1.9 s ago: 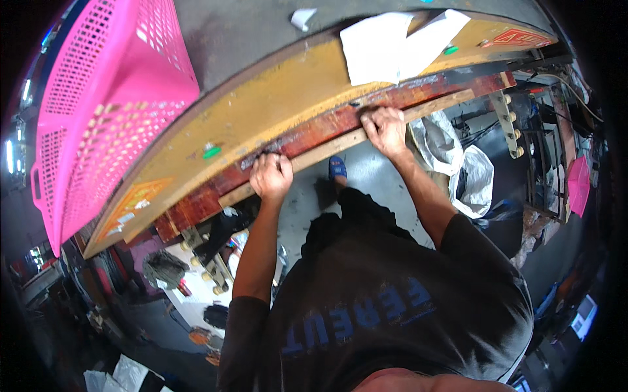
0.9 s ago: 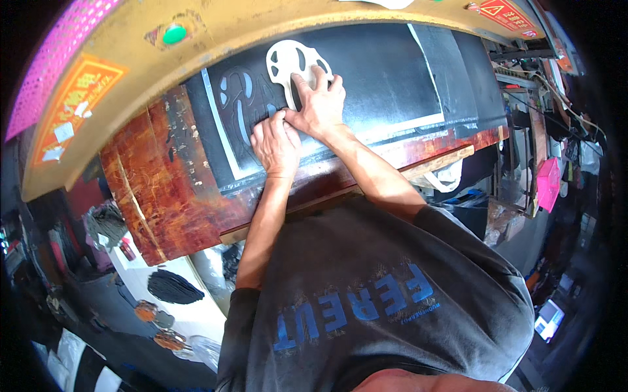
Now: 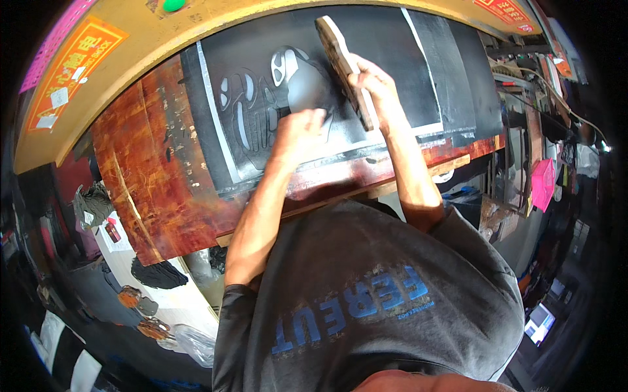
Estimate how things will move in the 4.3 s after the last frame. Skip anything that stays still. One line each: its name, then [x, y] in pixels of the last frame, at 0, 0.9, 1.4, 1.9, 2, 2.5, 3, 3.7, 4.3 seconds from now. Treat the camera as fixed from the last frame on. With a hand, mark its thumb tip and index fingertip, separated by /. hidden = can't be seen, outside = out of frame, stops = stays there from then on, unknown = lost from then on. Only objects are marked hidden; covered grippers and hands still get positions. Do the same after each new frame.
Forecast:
red wooden sliding cutting board with black mat: [314, 116] [342, 125] [338, 125] [323, 119] [325, 118] [341, 141] [347, 151] [347, 151] [356, 139]
white sole-shaped cutting die: [345, 72] [353, 85] hidden hidden hidden [366, 121] [404, 154] [410, 133] hidden
left hand: [321, 112]/[318, 132] [303, 174]/[299, 175] [290, 148]/[284, 154] [288, 148]/[282, 152] [290, 150]/[283, 154] [356, 183]/[352, 183] [376, 208]/[368, 209] [379, 197]/[370, 199] [352, 180]/[343, 184]
right hand: [351, 74]/[347, 57] [391, 100]/[398, 86] [423, 112]/[433, 96] [374, 123]/[379, 123] [376, 125]/[380, 124] [368, 144]/[384, 116] [403, 161]/[396, 133] [397, 156]/[406, 131] [458, 146]/[485, 135]

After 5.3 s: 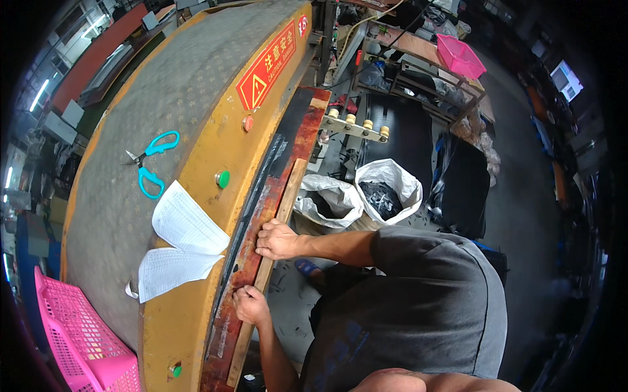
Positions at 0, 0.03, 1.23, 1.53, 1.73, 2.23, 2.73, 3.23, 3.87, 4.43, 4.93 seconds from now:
white sole-shaped cutting die: hidden hidden [234, 188] [266, 160] [323, 128] [374, 153] [375, 154] [372, 122] [366, 141] [356, 150] [281, 162]
left hand: [244, 286]/[245, 292] [248, 287]/[248, 293] [282, 248]/[275, 240] [277, 250]/[271, 244] [270, 252]/[267, 247] [260, 258]/[257, 254] [257, 260]/[255, 256] [257, 262]/[254, 259] [255, 262]/[253, 259] stops
right hand: [258, 251]/[265, 247] [261, 252]/[268, 248] [243, 196]/[234, 178] [270, 162]/[266, 145] [324, 130]/[321, 114] [388, 144]/[368, 145] [393, 146]/[368, 151] [392, 118]/[366, 120] [376, 132]/[359, 134] [369, 142]/[351, 149] [296, 179]/[287, 166]

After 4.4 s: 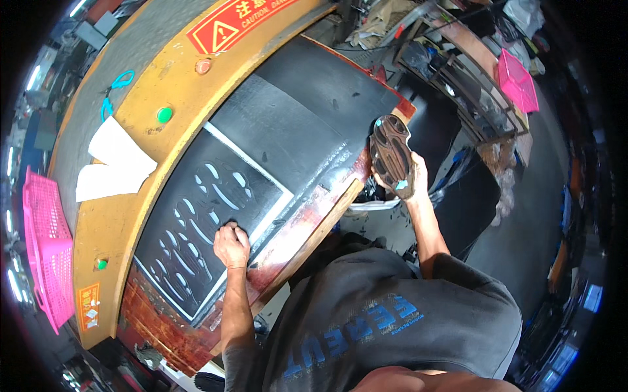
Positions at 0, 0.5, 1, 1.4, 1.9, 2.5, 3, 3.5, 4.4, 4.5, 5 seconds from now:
white sole-shaped cutting die: [392, 155] [299, 127] stops
small black rubber scraps: hidden hidden hidden hidden hidden hidden [388, 134] [374, 129] [393, 144] [383, 151] [327, 191]
right hand: [411, 153]/[386, 145] [309, 151]/[303, 131] [293, 181]/[283, 169] [306, 199]/[300, 194] [336, 179]/[325, 175] [333, 102]/[334, 91] [389, 142]/[387, 135] [373, 136]/[375, 126] [388, 151]/[385, 147] [350, 170]/[345, 165] [287, 220]/[285, 213]

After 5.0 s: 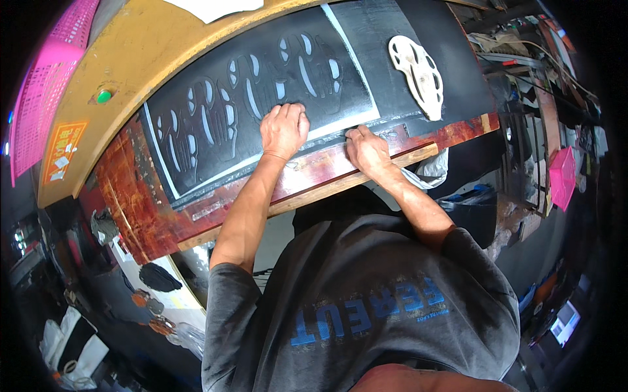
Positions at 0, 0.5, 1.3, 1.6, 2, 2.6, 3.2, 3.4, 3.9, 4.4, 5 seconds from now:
white sole-shaped cutting die: [417, 75] [417, 75] [417, 75] [417, 75] [417, 75] [410, 69] [506, 140] [493, 149] [483, 136] [476, 140] [491, 185]
small black rubber scraps: [400, 141] [324, 144] [390, 137] [379, 131] [456, 151] hidden hidden hidden hidden hidden hidden
left hand: [301, 115]/[301, 112] [300, 169]/[300, 161] [322, 174]/[317, 167] [344, 164]/[340, 161] [429, 174]/[424, 170] [357, 94]/[360, 87] [355, 96]/[358, 91] [355, 95]/[357, 90] [351, 95]/[353, 91] [357, 94]/[359, 89] [360, 93]/[361, 89]
right hand: [349, 143]/[350, 135] [323, 149]/[327, 140] [385, 144]/[391, 134] [374, 145]/[378, 138] [452, 154]/[451, 151] [396, 94]/[406, 70] [515, 160]/[498, 126] [506, 165]/[488, 138] [499, 151]/[483, 125] [495, 155]/[470, 130] [485, 213]/[474, 171]

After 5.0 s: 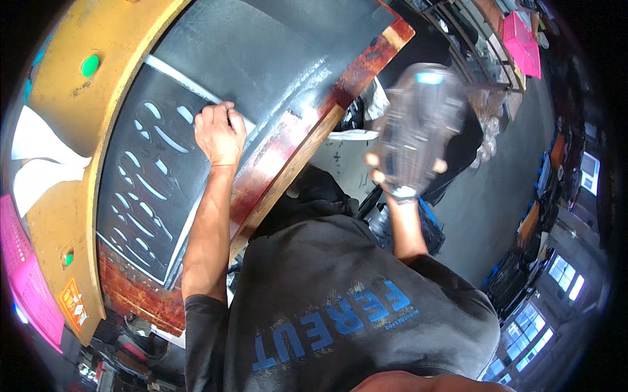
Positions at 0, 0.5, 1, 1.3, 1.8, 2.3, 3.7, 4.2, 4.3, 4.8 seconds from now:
white sole-shaped cutting die: [420, 129] [456, 160] [311, 112] [298, 115] [303, 122] [352, 116] [401, 109] [330, 116] [298, 103] [279, 98]
left hand: [230, 111]/[230, 106] [234, 108]/[234, 103] [211, 91]/[215, 87] [278, 94]/[276, 79] [293, 101]/[287, 96] [370, 77]/[377, 65] [242, 104]/[243, 96] [218, 101]/[219, 88] [203, 104]/[204, 91] [261, 90]/[262, 78]
right hand: [433, 157]/[393, 117] [465, 195]/[438, 137] [336, 156]/[324, 122] [330, 144]/[317, 130] [330, 146]/[319, 135] [363, 151]/[358, 133] [428, 125]/[375, 109] [338, 145]/[314, 109] [316, 144]/[304, 105] [293, 128]/[288, 89]

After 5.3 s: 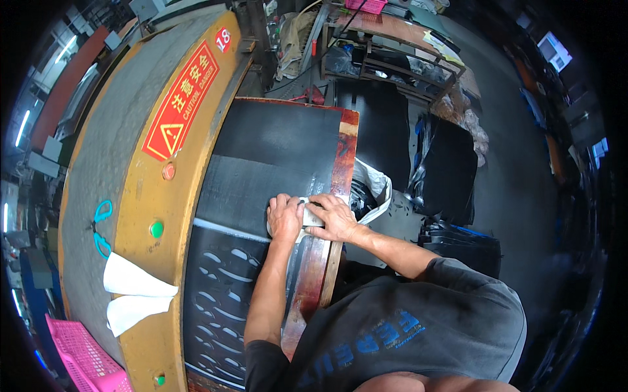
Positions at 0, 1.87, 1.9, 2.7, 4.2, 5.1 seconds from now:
left hand: [302, 207]/[298, 200] [298, 201]/[296, 191] [299, 200]/[297, 190] [279, 196]/[280, 190] [295, 174]/[299, 173] [262, 204]/[262, 194]
right hand: [310, 230]/[309, 204] [309, 228]/[306, 207] [309, 228]/[306, 206] [310, 228]/[309, 206] [309, 229]/[308, 207] [317, 241]/[296, 216]

